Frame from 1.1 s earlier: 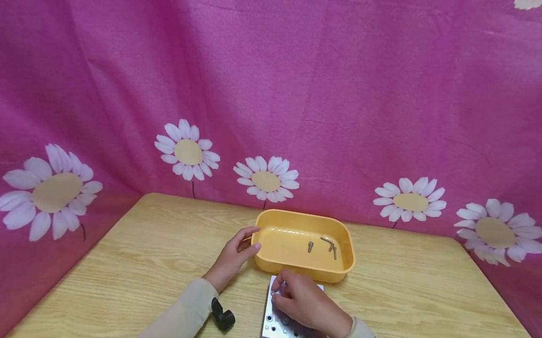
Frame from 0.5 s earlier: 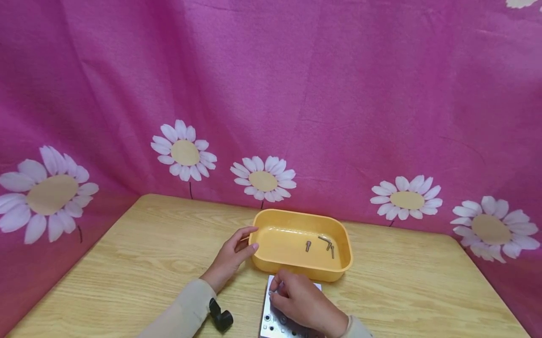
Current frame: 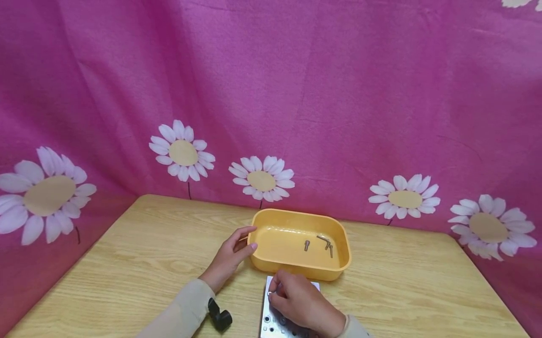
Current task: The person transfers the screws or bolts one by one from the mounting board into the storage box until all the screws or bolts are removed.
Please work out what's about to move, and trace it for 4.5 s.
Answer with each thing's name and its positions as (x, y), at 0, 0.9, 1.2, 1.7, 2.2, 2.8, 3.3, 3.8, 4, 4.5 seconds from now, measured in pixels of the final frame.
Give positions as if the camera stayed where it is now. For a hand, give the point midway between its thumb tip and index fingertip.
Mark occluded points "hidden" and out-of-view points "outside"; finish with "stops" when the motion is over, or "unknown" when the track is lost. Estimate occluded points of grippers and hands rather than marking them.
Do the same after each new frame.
small silver bolt: (270, 294) hidden hidden hidden (269, 293) (273, 288) (277, 284) (301, 264) (307, 260) (315, 256)
right hand: (274, 288) (275, 284) (276, 286) (275, 288) (272, 290) (274, 285) (282, 274) (305, 257) (311, 253) (318, 248)

